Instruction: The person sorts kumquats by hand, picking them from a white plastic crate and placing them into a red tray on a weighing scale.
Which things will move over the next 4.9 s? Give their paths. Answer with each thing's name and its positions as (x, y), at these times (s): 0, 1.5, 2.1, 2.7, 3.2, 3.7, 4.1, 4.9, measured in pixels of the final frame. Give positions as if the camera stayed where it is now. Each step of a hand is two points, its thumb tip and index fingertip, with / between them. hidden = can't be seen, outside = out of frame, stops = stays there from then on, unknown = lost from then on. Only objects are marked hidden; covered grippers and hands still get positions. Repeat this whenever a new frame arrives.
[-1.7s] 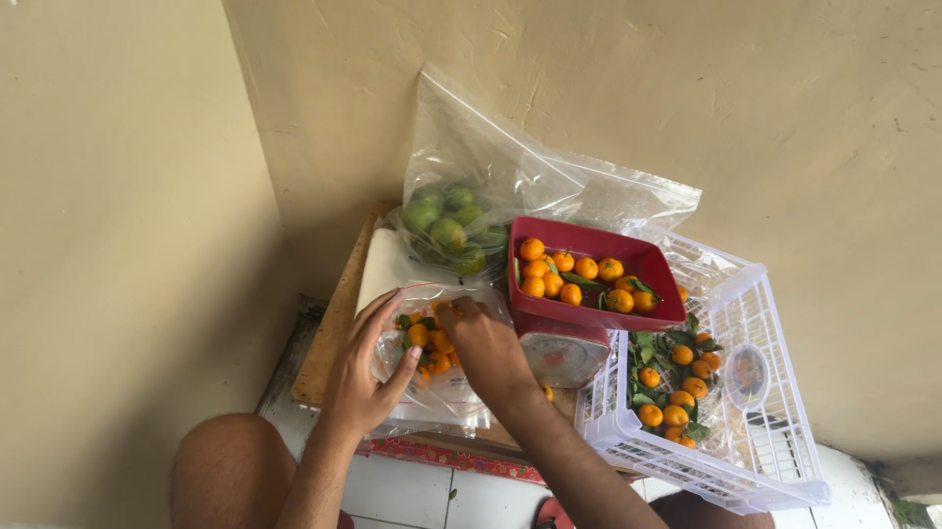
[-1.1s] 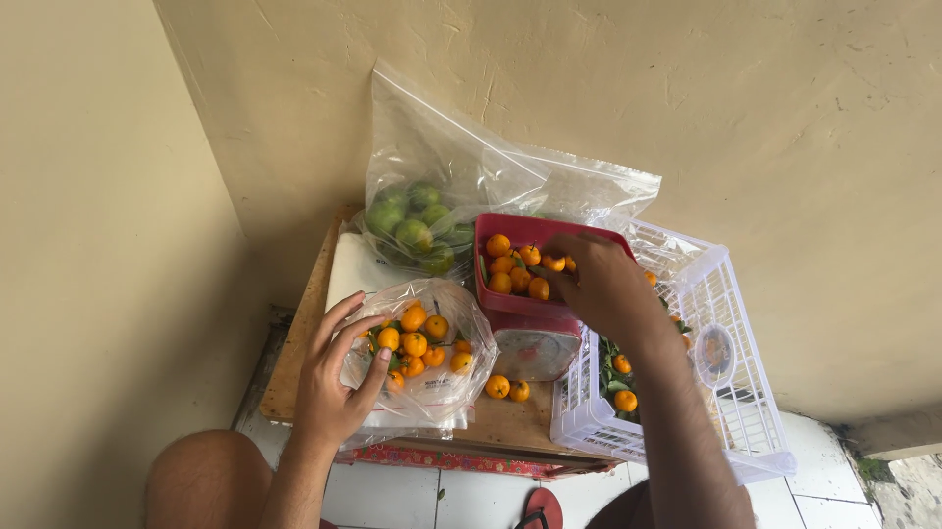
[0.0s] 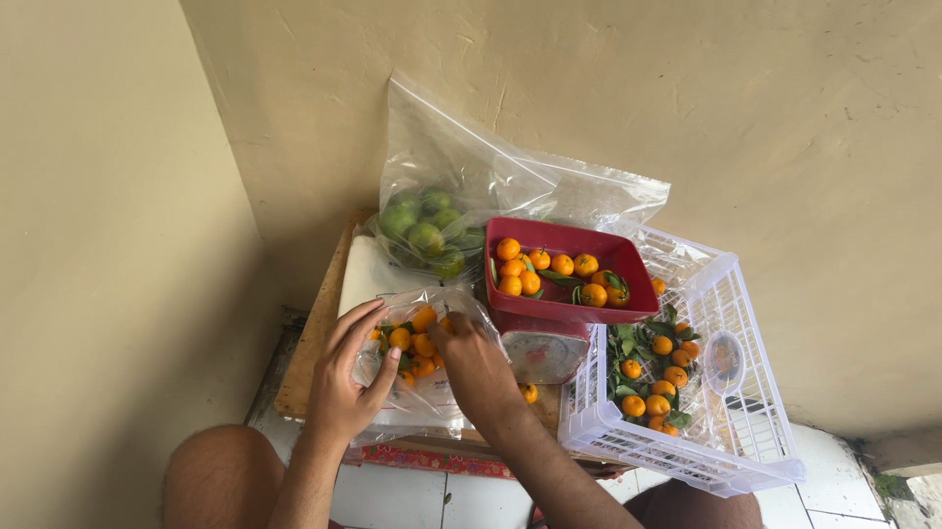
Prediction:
orange kumquat: (509, 285) (509, 285) (509, 285) (509, 285) (480, 333) (455, 372) stops
orange kumquat: (528, 282) (528, 282) (528, 282) (528, 282) (528, 282) (528, 282) (528, 282) (497, 329)
left hand: (398, 351)/(390, 312) (427, 338)/(431, 320) (414, 324)/(416, 313) (377, 319)/(387, 310) (368, 317)/(383, 302) (382, 318)/(385, 301) (425, 318)/(427, 305) (380, 323)/(385, 302)
right hand: (452, 352)/(431, 335) (590, 275)/(577, 280) (585, 268)/(568, 263) (524, 280)/(522, 263) (477, 347)/(470, 329) (503, 339)/(489, 312) (563, 271)/(560, 253) (501, 343)/(484, 321)

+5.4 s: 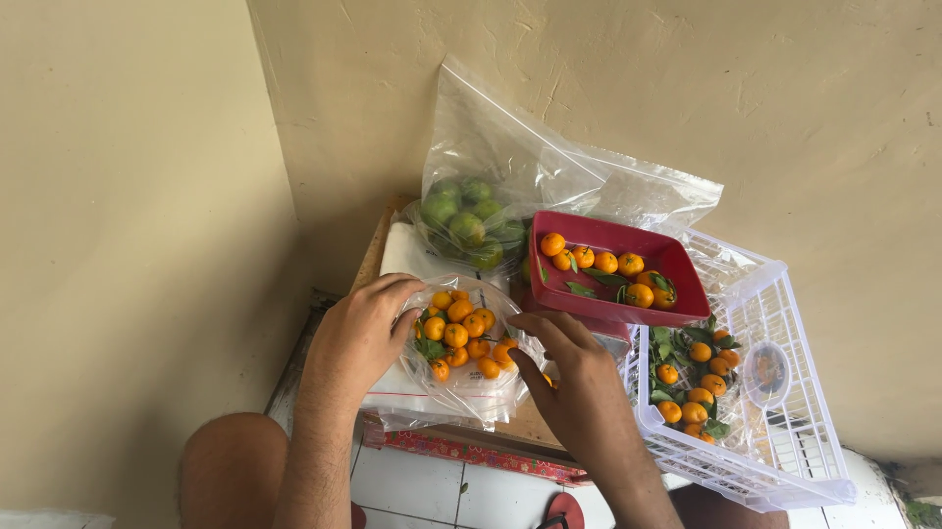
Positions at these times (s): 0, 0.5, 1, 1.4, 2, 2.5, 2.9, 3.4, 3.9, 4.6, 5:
orange kumquat: (562, 260) (562, 260) (562, 260) (562, 260) (562, 260) (562, 260) (559, 253) (572, 288) hidden hidden hidden
left hand: (413, 311)/(421, 288) (418, 310)/(428, 293) (426, 307)/(432, 296) (432, 305)/(437, 297) (421, 317)/(426, 303) (537, 305)/(546, 291) (557, 261)/(554, 246) (580, 300)/(582, 279) (538, 295)/(531, 277) (581, 236)/(584, 244) (583, 229)/(581, 232)
right hand: (517, 353)/(511, 320) (601, 256)/(591, 232) (586, 248)/(578, 247) (600, 249)/(591, 247) (541, 340)/(531, 321) (650, 351)/(645, 352) (672, 350)/(659, 353) (678, 350)/(661, 350) (672, 353)/(655, 354) (692, 352)/(669, 354) (692, 356)/(670, 357)

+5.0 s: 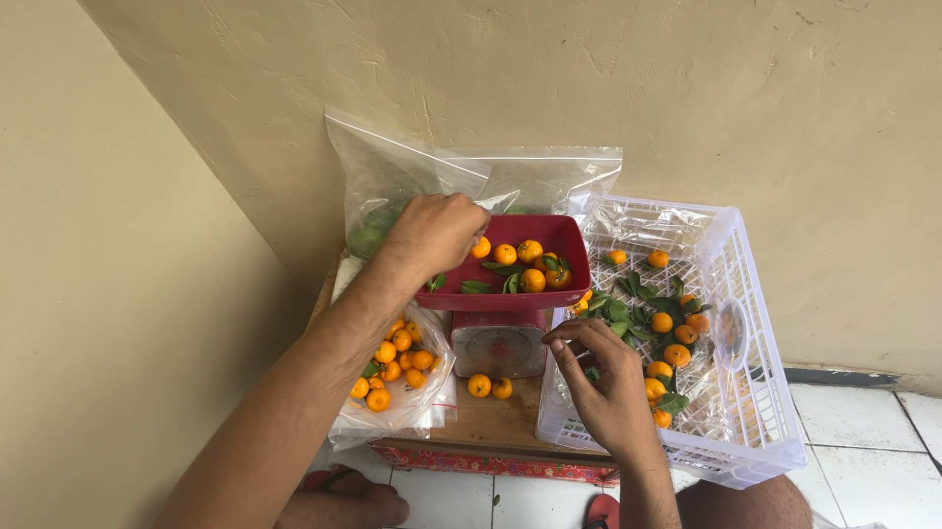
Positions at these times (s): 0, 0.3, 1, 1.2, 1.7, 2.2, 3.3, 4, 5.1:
orange kumquat: (480, 247) (428, 289) (390, 326) hidden hidden hidden hidden hidden hidden
orange kumquat: (505, 254) (505, 254) (505, 254) (505, 254) (505, 254) (510, 254) (384, 356) hidden hidden
orange kumquat: (530, 251) (530, 251) (530, 251) (530, 251) (530, 251) (530, 251) (530, 251) (530, 251) (443, 335)
left hand: (469, 234)/(470, 237) (408, 284)/(402, 288) (381, 353)/(377, 352) (391, 336)/(392, 336) (495, 247)/(509, 248) (486, 249)/(498, 256) (363, 365)/(385, 340) (466, 275)/(481, 260) (423, 323)/(430, 327)

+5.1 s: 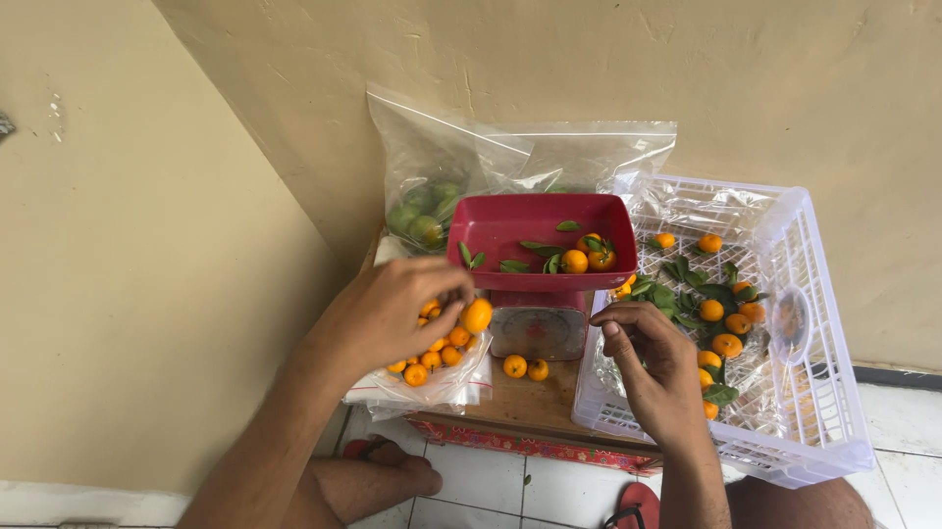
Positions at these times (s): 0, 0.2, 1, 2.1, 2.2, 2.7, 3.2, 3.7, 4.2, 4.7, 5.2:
orange kumquat: (477, 316) (444, 352) hidden hidden hidden hidden hidden hidden hidden hidden hidden
orange kumquat: (574, 262) (574, 262) (575, 260) (422, 309) (420, 323) hidden hidden hidden hidden hidden hidden
leafy orange kumquat: (601, 257) (601, 257) (601, 257) (601, 257) (601, 257) (601, 257) (601, 257) (575, 238) (386, 301) hidden hidden
left hand: (458, 303)/(465, 307) (424, 346)/(432, 347) (553, 259)/(571, 255) (417, 326)/(431, 294) (415, 334)/(431, 313) (382, 309)/(385, 287) (338, 336)/(351, 324) (352, 327)/(360, 320) (348, 332)/(352, 326) (347, 331)/(354, 331) (341, 325)/(349, 325)
right hand: (607, 325)/(590, 327) (604, 324)/(588, 326) (608, 319)/(591, 322) (603, 322)/(589, 326) (604, 323)/(590, 327) (604, 328)/(593, 330) (594, 249)/(593, 238) (549, 236)/(563, 207) (395, 327)/(373, 283) (551, 240)/(549, 213) (572, 246)/(566, 226)

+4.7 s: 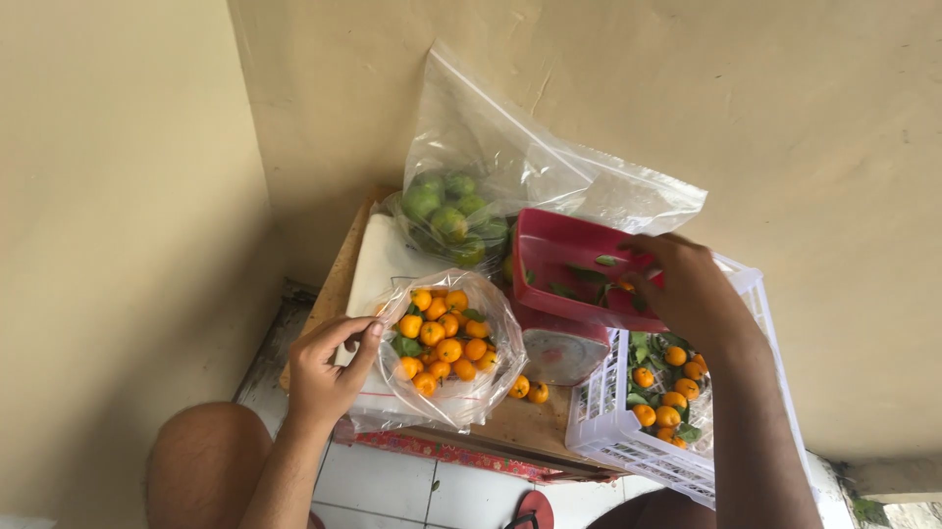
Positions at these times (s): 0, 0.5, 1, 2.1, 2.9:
leafy orange kumquat: (626, 287) (634, 272) (466, 311) hidden hidden
left hand: (379, 325)/(385, 325) (385, 318)/(391, 319) (380, 327)/(386, 329) (708, 426)/(720, 419) (635, 418)/(637, 397)
right hand: (631, 275)/(626, 246) (644, 285)/(634, 262) (493, 339)/(474, 295) (748, 395)/(745, 381) (685, 423)/(675, 394)

